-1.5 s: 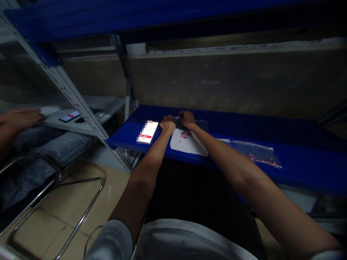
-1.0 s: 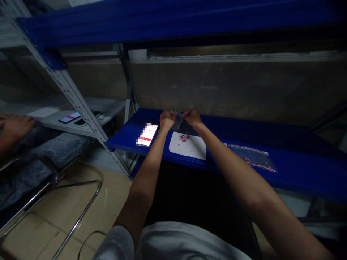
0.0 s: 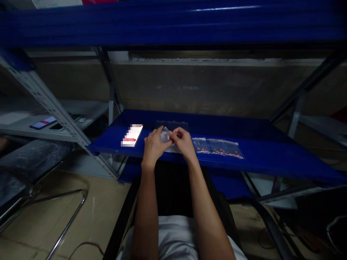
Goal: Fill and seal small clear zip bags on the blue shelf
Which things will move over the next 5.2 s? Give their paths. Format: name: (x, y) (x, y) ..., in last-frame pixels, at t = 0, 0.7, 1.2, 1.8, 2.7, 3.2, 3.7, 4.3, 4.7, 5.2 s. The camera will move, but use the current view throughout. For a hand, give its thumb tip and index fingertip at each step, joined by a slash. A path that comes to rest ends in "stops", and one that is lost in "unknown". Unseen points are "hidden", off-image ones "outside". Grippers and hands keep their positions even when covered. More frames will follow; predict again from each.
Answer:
small clear zip bag: (165, 135) (168, 137) (164, 138) (158, 138) (160, 142) stops
left hand: (172, 139)/(165, 126) (175, 142)/(171, 132) (171, 141)/(168, 135) (161, 137)/(160, 134) (165, 141)/(164, 134) (163, 138)/(162, 132) (161, 137)/(160, 133) (163, 139)/(163, 135) stops
right hand: (169, 132)/(173, 136) (175, 135)/(176, 143) (174, 136)/(171, 140) (169, 138)/(167, 138) (163, 134)/(161, 135) (167, 129)/(164, 129) (165, 142)/(163, 143) (161, 131)/(160, 134) (172, 136)/(169, 137) (171, 134)/(169, 136)

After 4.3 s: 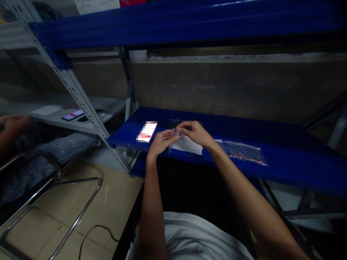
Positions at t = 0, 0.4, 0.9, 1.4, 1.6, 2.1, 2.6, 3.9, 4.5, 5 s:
left hand: (180, 137)/(179, 133) (180, 136)/(178, 133) (180, 137)/(178, 133) (183, 139)/(181, 134) (182, 138)/(180, 133) (180, 136)/(176, 132) (184, 135)/(177, 129) (179, 133)/(173, 130) (182, 136)/(177, 131) (181, 135)/(177, 131)
right hand: (178, 129)/(176, 131) (186, 135)/(183, 135) (186, 133)/(184, 134) (183, 128)/(181, 130) (188, 133)/(184, 133) (186, 135)/(183, 135) (181, 126)/(180, 128) (184, 135)/(181, 137) (178, 130)/(177, 132) (185, 129)/(183, 130)

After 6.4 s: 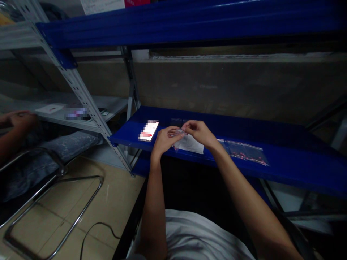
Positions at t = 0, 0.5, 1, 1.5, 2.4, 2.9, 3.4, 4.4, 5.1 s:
small clear zip bag: (179, 138) (176, 138) (178, 138) (193, 139) (199, 141) (204, 144) (216, 143) (223, 146) (223, 146)
left hand: (184, 135)/(181, 130) (181, 135)/(178, 130) (182, 135)/(178, 130) (193, 131)/(189, 130) (192, 131)/(191, 133) (200, 135)/(199, 136) (208, 136)/(208, 135) (213, 143)/(214, 141) (197, 129)/(197, 128)
right hand: (182, 128)/(182, 130) (188, 132)/(185, 133) (188, 132)/(186, 130) (191, 138)/(193, 132) (201, 133)/(202, 135) (201, 134)/(202, 137) (211, 132)/(214, 138) (225, 146)/(228, 142) (209, 128)/(210, 125)

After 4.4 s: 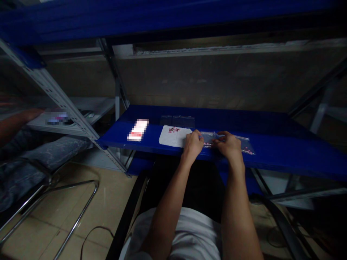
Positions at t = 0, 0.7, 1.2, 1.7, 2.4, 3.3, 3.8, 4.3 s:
small clear zip bag: (189, 122) (189, 122) (191, 121) (197, 117) (186, 135) (176, 135) (170, 133) (162, 133)
left hand: (202, 137)/(203, 136) (185, 124)/(186, 123) (189, 118)/(186, 119) (195, 116)/(197, 118) (185, 140)/(184, 133) (184, 140)/(179, 126) (176, 137)/(173, 130) (170, 137)/(166, 129)
right hand: (213, 139)/(217, 134) (197, 122)/(198, 119) (190, 125)/(195, 120) (194, 121)/(199, 117) (195, 127)/(198, 131) (178, 132)/(182, 139) (182, 129)/(181, 130) (178, 131)/(178, 128)

